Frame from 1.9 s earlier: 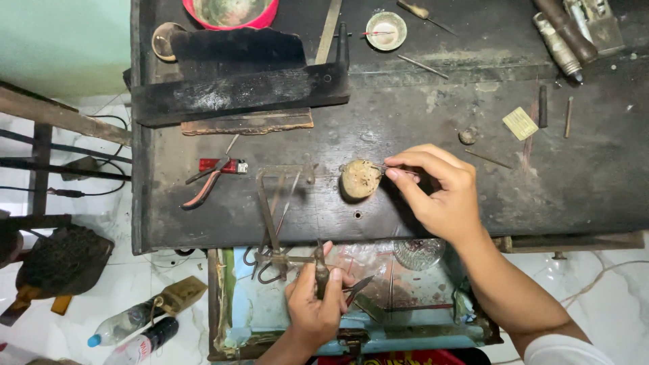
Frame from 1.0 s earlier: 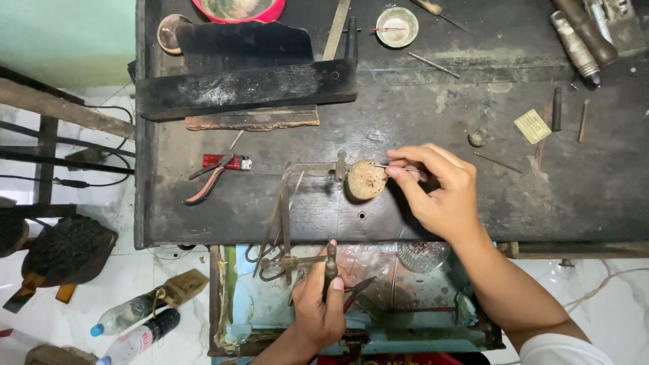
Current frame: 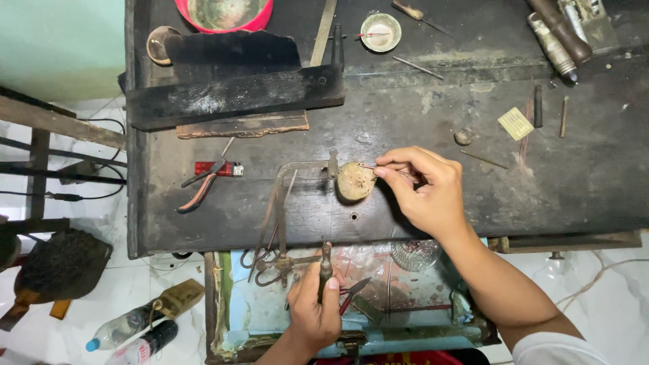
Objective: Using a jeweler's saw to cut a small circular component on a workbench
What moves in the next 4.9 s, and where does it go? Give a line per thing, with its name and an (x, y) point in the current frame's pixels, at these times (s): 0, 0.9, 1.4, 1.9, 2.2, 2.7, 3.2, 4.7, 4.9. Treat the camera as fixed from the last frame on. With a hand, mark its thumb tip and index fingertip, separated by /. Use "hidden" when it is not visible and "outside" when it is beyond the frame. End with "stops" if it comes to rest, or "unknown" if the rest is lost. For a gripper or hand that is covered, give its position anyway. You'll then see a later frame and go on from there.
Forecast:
jeweler's saw: (305, 223) (386, 228) (368, 207) (368, 206) (369, 205) (368, 202) (367, 197) stops
small metal wire loop: (370, 167) (370, 166) (367, 166) (366, 166) (367, 167) (366, 167) (365, 167) (375, 181) (373, 181)
left hand: (329, 279)/(340, 282) (351, 292)/(345, 257) (353, 282)/(350, 245) (360, 290)/(351, 243) (360, 291)/(350, 242) (361, 290)/(351, 240) (362, 282)/(351, 235) (348, 266)/(347, 231) (347, 265)/(348, 231)
right hand: (378, 167)/(381, 164) (376, 170)/(374, 161) (383, 167)/(371, 166) (377, 169)/(372, 168) (378, 166)/(370, 167) (375, 165)/(370, 169) (376, 165)/(369, 168) (379, 181)/(379, 181) (378, 181)/(379, 181)

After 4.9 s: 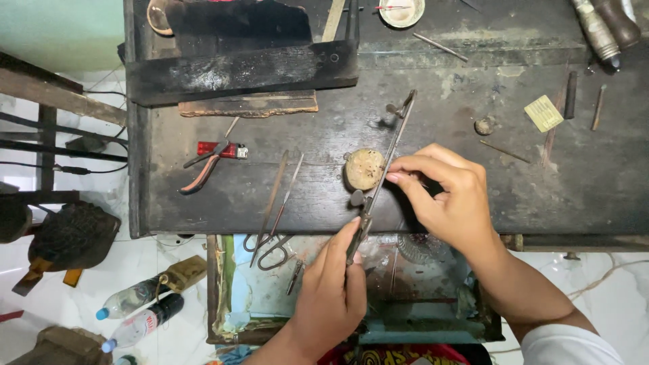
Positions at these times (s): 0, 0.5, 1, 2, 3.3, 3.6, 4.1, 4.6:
jeweler's saw: (379, 186) (368, 202) (375, 179) (349, 200) (242, 182) (243, 182) (283, 170) (283, 170)
flat metal file: (270, 205) (270, 205) (270, 205) (270, 205) (270, 205) (270, 205) (272, 209) (349, 157)
small metal wire loop: (385, 170) (386, 170) (386, 170) (387, 165) (401, 158) stops
left hand: (353, 257)/(355, 222) (351, 282)/(353, 238) (353, 254)/(358, 217) (318, 277)/(310, 251) (220, 228)/(215, 217) (211, 227)/(204, 218) (265, 236)/(259, 231) (305, 170)/(323, 161)
right hand: (390, 171)/(392, 171) (391, 170)/(391, 172) (390, 172)/(390, 172) (400, 168)/(400, 166) (417, 148)/(411, 140) (420, 146)/(417, 143) (431, 142)/(430, 139) (419, 151)/(420, 140)

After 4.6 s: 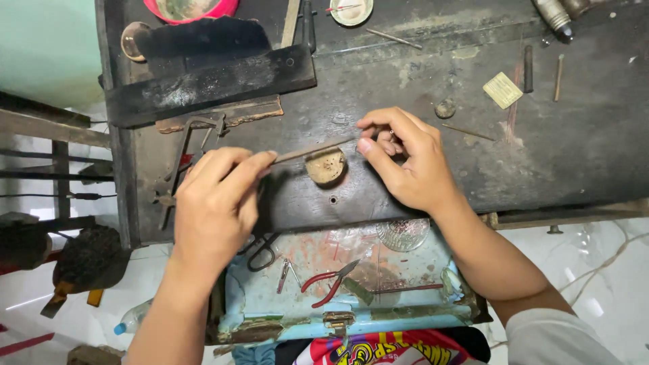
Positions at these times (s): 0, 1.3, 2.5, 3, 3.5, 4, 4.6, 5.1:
flat metal file: (302, 153) (318, 155) (325, 156) (327, 156) (328, 154) (338, 157) (327, 156) (329, 156)
left hand: (255, 169)/(270, 158) (280, 146)/(293, 158) (290, 148)/(303, 159) (288, 148)/(302, 159) (289, 147)/(301, 158) (300, 151)/(311, 160) (290, 151)/(300, 160) (294, 156)/(303, 162)
right hand: (363, 140)/(362, 129) (360, 157)/(364, 157) (366, 160)/(369, 159) (367, 160)/(370, 159) (369, 162)/(373, 157) (376, 165)/(380, 161) (365, 163)/(371, 160) (367, 165)/(374, 162)

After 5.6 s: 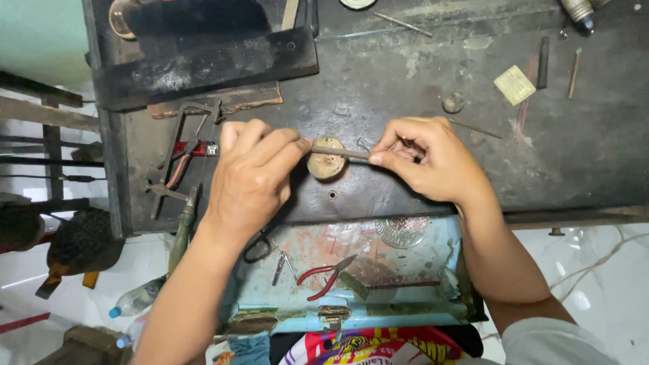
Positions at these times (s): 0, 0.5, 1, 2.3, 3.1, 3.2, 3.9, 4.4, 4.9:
jeweler's saw: (184, 177) (184, 177) (184, 177) (340, 194) (338, 180) (337, 180) (335, 168) (330, 188) (333, 173)
flat metal file: (332, 151) (306, 149) (286, 279) (255, 283) stops
small metal wire loop: (364, 144) (364, 144) (345, 157) stops
left hand: (297, 148)/(305, 153) (263, 163)/(273, 158) (257, 274)/(251, 260) (315, 257)/(310, 228) (320, 251)/(320, 217) (321, 250)/(319, 217) (322, 241)/(322, 209) (319, 263)/(314, 229) (322, 245)/(318, 212)
right hand: (373, 159)/(378, 155) (413, 115)/(390, 102) (346, 158)/(349, 157) (346, 158)/(343, 160) stops

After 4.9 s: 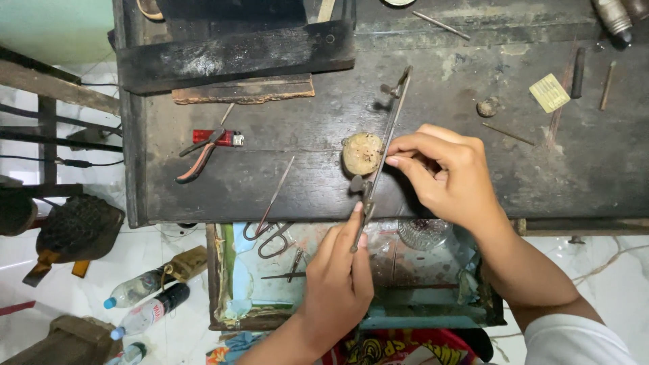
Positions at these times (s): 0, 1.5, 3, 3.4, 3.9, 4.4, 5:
left hand: (363, 240)/(360, 206) (362, 240)/(360, 207) (366, 238)/(365, 210) (364, 231)/(361, 247) (362, 252)/(358, 219) (354, 253)/(356, 215) (362, 235)/(362, 200)

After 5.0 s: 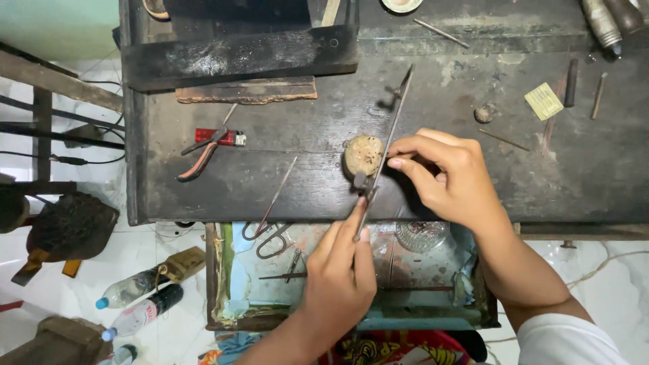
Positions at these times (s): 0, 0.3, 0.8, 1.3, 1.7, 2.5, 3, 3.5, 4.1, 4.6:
jeweler's saw: (380, 164) (383, 157) (371, 187) (374, 183) (345, 200) (306, 186) (311, 184) (316, 188) (333, 191) (366, 197)
small metal wire loop: (384, 155) (384, 155) (384, 155) (383, 156) (403, 148) (387, 163) (385, 160) (398, 148) (387, 147) (378, 141)
left hand: (364, 234)/(364, 201) (364, 227)/(364, 194) (358, 254)/(358, 222) (357, 252)/(357, 218) (340, 267)/(342, 250) (321, 248)/(314, 231) (320, 246)/(318, 229) (320, 249)/(322, 237) (329, 255)/(320, 233) (349, 279)/(342, 242)
right hand: (392, 158)/(391, 158) (391, 158)/(392, 158) (392, 158)/(391, 158) (390, 159)/(391, 159) (428, 130)/(434, 134) (390, 164)/(387, 163) (388, 163)/(392, 168) (437, 136)/(430, 135) (398, 146)/(395, 147) (390, 143)/(389, 142)

